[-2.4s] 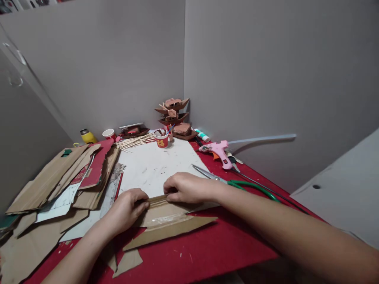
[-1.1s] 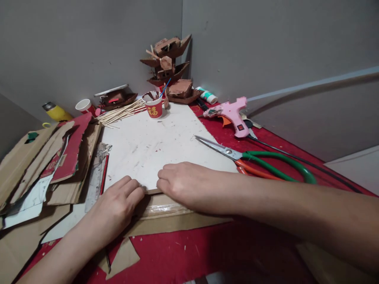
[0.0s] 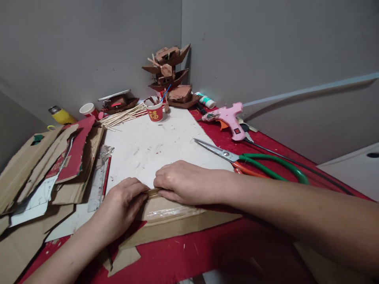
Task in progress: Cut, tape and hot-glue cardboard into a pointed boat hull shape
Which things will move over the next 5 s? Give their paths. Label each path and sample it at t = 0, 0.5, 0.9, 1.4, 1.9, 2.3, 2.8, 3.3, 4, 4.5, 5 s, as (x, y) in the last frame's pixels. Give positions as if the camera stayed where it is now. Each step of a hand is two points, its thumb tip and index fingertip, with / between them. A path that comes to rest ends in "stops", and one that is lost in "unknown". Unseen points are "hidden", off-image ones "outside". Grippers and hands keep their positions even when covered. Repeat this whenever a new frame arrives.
pointed cardboard hull cutout: (167, 210) (166, 210) (167, 210) (165, 213) (159, 214) (160, 209) (154, 189) (144, 188) (131, 209) (136, 218) (138, 227)
left hand: (145, 194)/(152, 198) (145, 193)/(149, 203) (143, 196)/(150, 199) (147, 200)/(149, 205) (147, 204)/(148, 205) (143, 201)/(146, 203) (94, 179)/(78, 156) unknown
right hand: (161, 192)/(163, 193) (157, 193)/(159, 195) (164, 192)/(165, 193) (165, 196)/(167, 202) (168, 197)/(169, 203) (173, 196)/(173, 201) (171, 177)/(170, 183) (161, 182)/(150, 182) (146, 182)/(145, 182) (148, 163)/(139, 175) (142, 170)/(138, 178)

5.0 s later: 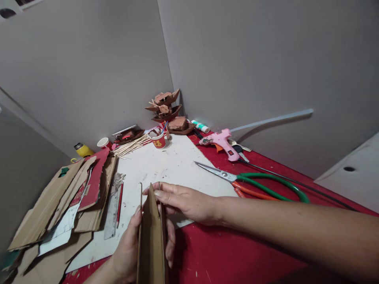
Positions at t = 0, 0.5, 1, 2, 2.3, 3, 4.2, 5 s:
pointed cardboard hull cutout: (152, 245) (153, 244) (164, 261) (169, 257) (167, 258) (165, 254) (171, 264) (178, 273)
left hand: (144, 205)/(177, 239) (146, 199)/(175, 218) (162, 219)/(162, 209) (168, 227)/(171, 235) (169, 228)/(170, 237) (164, 223)/(167, 226) (170, 228)/(176, 221) (172, 230)/(180, 247)
right hand: (152, 194)/(150, 201) (156, 193)/(156, 199) (162, 213)/(158, 209) (162, 224)/(163, 217) (163, 224)/(164, 219) (169, 226)/(165, 215) (163, 215)/(145, 191) (170, 228)/(173, 221)

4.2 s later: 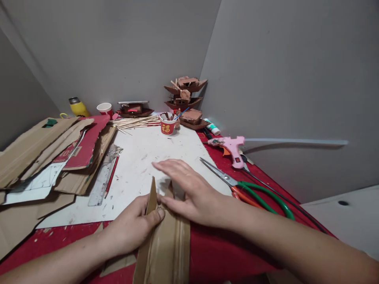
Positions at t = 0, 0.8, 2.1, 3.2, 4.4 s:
pointed cardboard hull cutout: (165, 243) (168, 252) (165, 245) (162, 258) (164, 248)
left hand: (169, 209)/(172, 204) (169, 212)/(173, 228) (167, 202)/(163, 218) (168, 208)/(166, 225) (172, 211)/(172, 221)
right hand: (165, 196)/(153, 167) (167, 209)/(171, 204) (169, 205)/(172, 206) (173, 214)/(178, 220) (180, 209)/(179, 209)

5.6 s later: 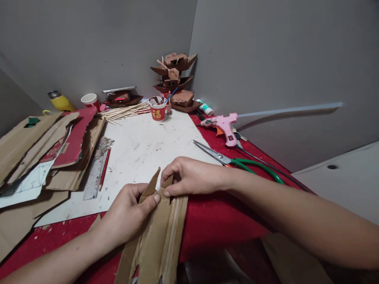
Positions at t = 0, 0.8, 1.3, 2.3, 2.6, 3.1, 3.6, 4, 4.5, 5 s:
pointed cardboard hull cutout: (156, 231) (155, 228) (151, 208) (165, 227) (161, 224) (162, 222) (156, 222) stops
left hand: (166, 197)/(163, 207) (163, 194)/(158, 201) (144, 171)/(145, 172) (158, 196)/(160, 177) (154, 190)/(156, 173) (154, 186)/(159, 170) (154, 187)/(158, 181) (155, 186)/(153, 185) (159, 200)/(163, 196) (157, 198)/(159, 196)
right hand: (164, 196)/(162, 197) (161, 188)/(165, 193) (160, 161)/(159, 153) (158, 188)/(161, 190) (155, 181)/(162, 190) (154, 183)/(164, 189) (160, 189)/(164, 196) (161, 192)/(167, 198) (160, 191)/(163, 194) (160, 190)/(157, 196)

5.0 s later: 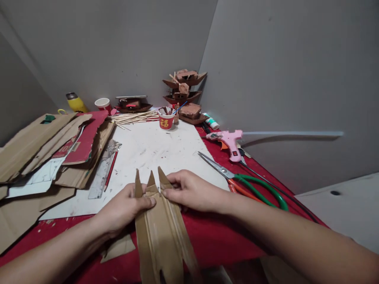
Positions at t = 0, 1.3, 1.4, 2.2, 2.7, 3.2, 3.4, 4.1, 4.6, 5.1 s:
pointed cardboard hull cutout: (160, 230) (160, 219) (162, 217) (158, 229) (150, 157) (149, 199) (154, 212) (155, 214) (161, 221) (159, 221)
left hand: (163, 203)/(164, 201) (158, 185)/(167, 183) (156, 185)/(165, 185) (161, 190)/(157, 206) (141, 188)/(148, 166) (150, 185)/(152, 178) (159, 196)/(163, 188) (159, 191)/(161, 182) (161, 194)/(166, 197) (151, 191)/(152, 200)
right hand: (165, 196)/(162, 202) (163, 180)/(169, 184) (165, 178)/(165, 174) (162, 184)/(165, 187) (178, 153)/(180, 156) (165, 169)/(164, 166) (163, 178)/(165, 180) (165, 183)/(164, 183) (162, 187)/(166, 186) (163, 184)/(169, 186)

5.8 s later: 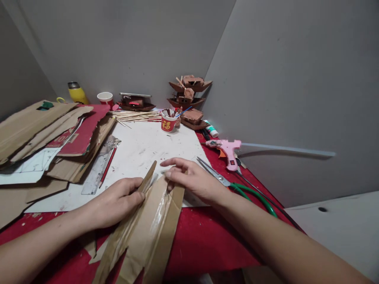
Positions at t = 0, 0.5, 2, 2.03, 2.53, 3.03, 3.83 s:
pointed cardboard hull cutout: (148, 223) (151, 230) (148, 241) stops
left hand: (149, 194)/(155, 199) (156, 195)/(154, 209) (156, 195)/(148, 213) (156, 194)/(147, 212) (164, 208)/(161, 217) (168, 212)/(165, 220) (164, 209)/(163, 218)
right hand: (164, 175)/(161, 170) (178, 165)/(167, 170) (162, 192)/(158, 196) (162, 190)/(158, 192) (167, 203)/(168, 202) (167, 212)/(165, 211) (167, 203)/(177, 210)

